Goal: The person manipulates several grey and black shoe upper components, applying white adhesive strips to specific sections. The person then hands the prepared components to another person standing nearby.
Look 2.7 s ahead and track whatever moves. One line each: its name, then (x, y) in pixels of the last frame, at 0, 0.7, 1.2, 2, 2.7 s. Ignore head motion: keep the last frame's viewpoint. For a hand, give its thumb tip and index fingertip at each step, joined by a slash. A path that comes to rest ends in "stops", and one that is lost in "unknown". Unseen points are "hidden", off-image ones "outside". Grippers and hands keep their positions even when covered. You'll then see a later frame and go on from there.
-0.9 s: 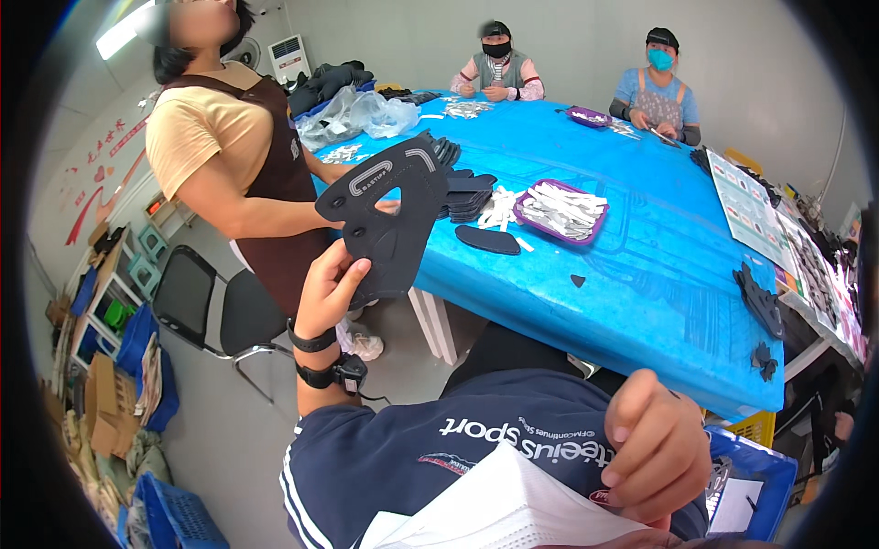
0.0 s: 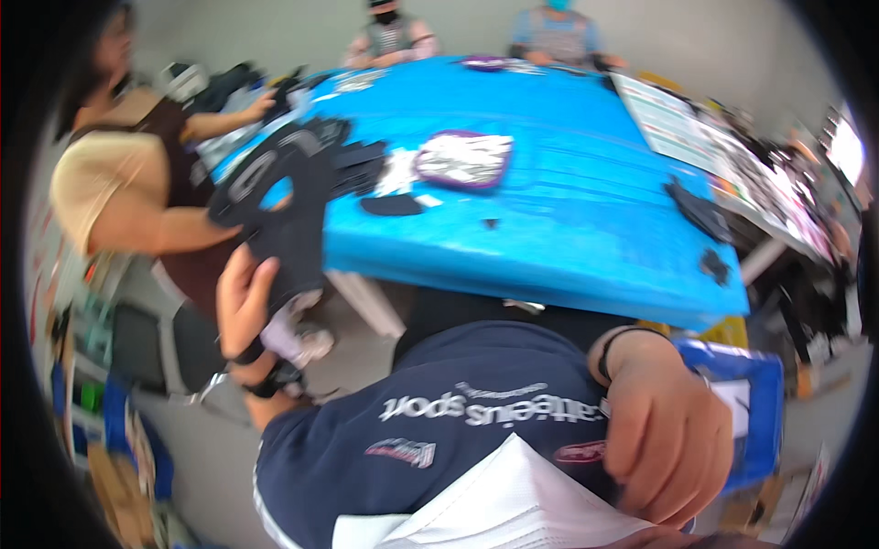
black shoe upper panel with logo and cutout: (280, 209) (446, 223) (632, 267) (538, 240) (529, 249)
left hand: (269, 264)/(265, 256) (405, 260)/(400, 213) (547, 284)/(604, 239) (470, 277)/(485, 208) (477, 265)/(467, 267)

